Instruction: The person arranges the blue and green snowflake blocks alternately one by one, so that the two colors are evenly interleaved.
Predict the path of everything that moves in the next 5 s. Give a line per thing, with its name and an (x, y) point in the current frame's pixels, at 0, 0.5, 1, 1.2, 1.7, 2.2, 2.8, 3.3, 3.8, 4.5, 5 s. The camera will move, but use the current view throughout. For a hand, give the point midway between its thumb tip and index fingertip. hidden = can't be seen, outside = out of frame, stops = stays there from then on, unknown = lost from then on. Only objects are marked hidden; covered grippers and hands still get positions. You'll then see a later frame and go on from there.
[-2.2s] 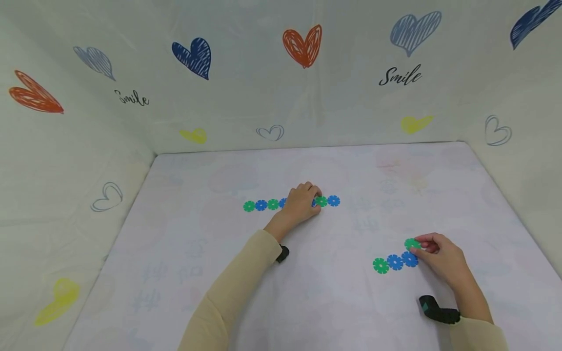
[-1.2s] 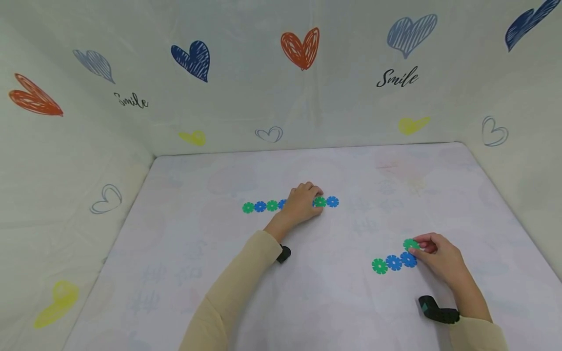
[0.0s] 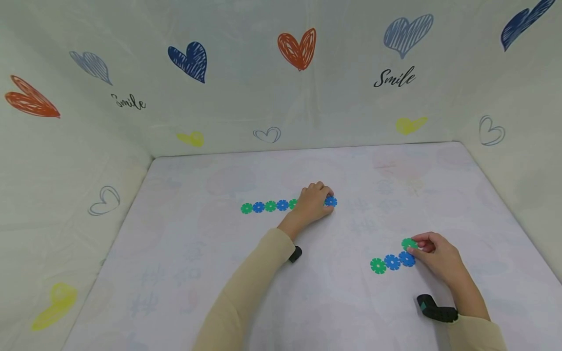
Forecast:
green snowflake block: (409, 245) (409, 245) (409, 245) (409, 245) (409, 245) (407, 244) (378, 225) (358, 211) (348, 200) stops
right hand: (413, 247) (413, 247) (413, 247) (413, 247) (413, 247) (411, 245) (380, 223) (358, 209) (348, 198) stops

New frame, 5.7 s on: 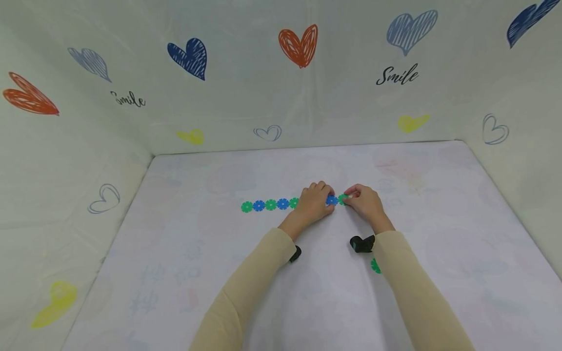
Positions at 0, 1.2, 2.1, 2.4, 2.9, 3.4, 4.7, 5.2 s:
right hand: (344, 198) (346, 195) (370, 207) (384, 223) (403, 240) (412, 252) (410, 262) (411, 262)

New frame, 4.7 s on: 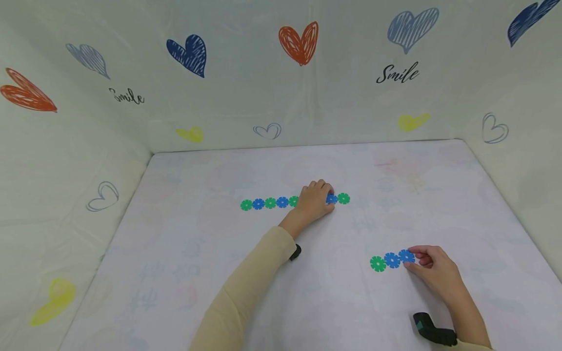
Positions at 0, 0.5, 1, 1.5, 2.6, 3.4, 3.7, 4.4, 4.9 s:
blue snowflake block: (407, 256) (407, 256) (407, 257) (407, 257) (407, 257) (407, 256) (408, 253) (383, 218) (367, 203)
right hand: (409, 260) (410, 260) (410, 260) (410, 260) (409, 260) (409, 260) (410, 256) (386, 217) (370, 202)

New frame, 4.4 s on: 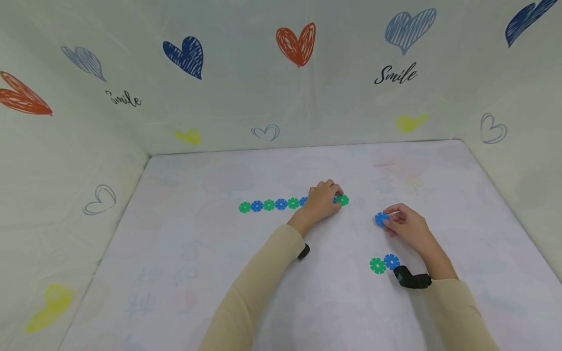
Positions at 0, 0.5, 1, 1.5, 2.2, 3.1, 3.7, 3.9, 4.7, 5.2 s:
blue snowflake block: (382, 219) (366, 204) (357, 199) stops
right hand: (385, 218) (369, 203) (360, 196) (358, 198) (358, 201) unknown

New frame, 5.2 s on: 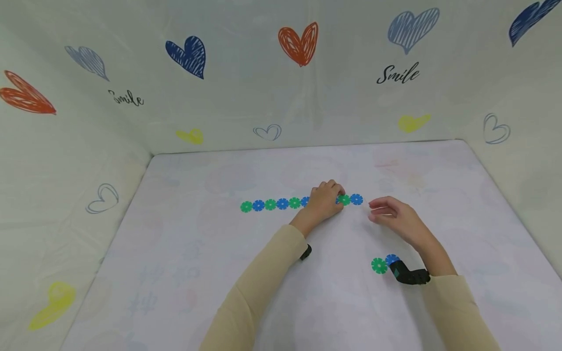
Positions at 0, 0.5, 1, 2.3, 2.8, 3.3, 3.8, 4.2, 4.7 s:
left hand: (342, 199) (342, 199) (342, 199) (342, 199) (342, 199) (346, 197) (354, 198) stops
right hand: (369, 210) (375, 236) (374, 257) (380, 270) stops

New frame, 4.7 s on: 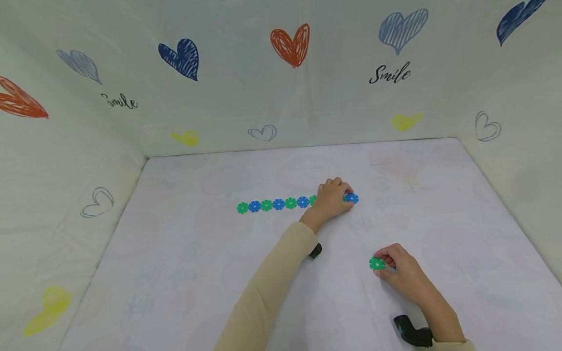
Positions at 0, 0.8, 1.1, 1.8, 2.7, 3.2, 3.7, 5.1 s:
green snowflake block: (377, 263) (377, 264) (377, 264) (377, 264) (375, 223) (367, 202) (366, 199) (365, 197)
right hand: (375, 269) (375, 269) (375, 269) (375, 269) (377, 222) (370, 200) (368, 196) (365, 199)

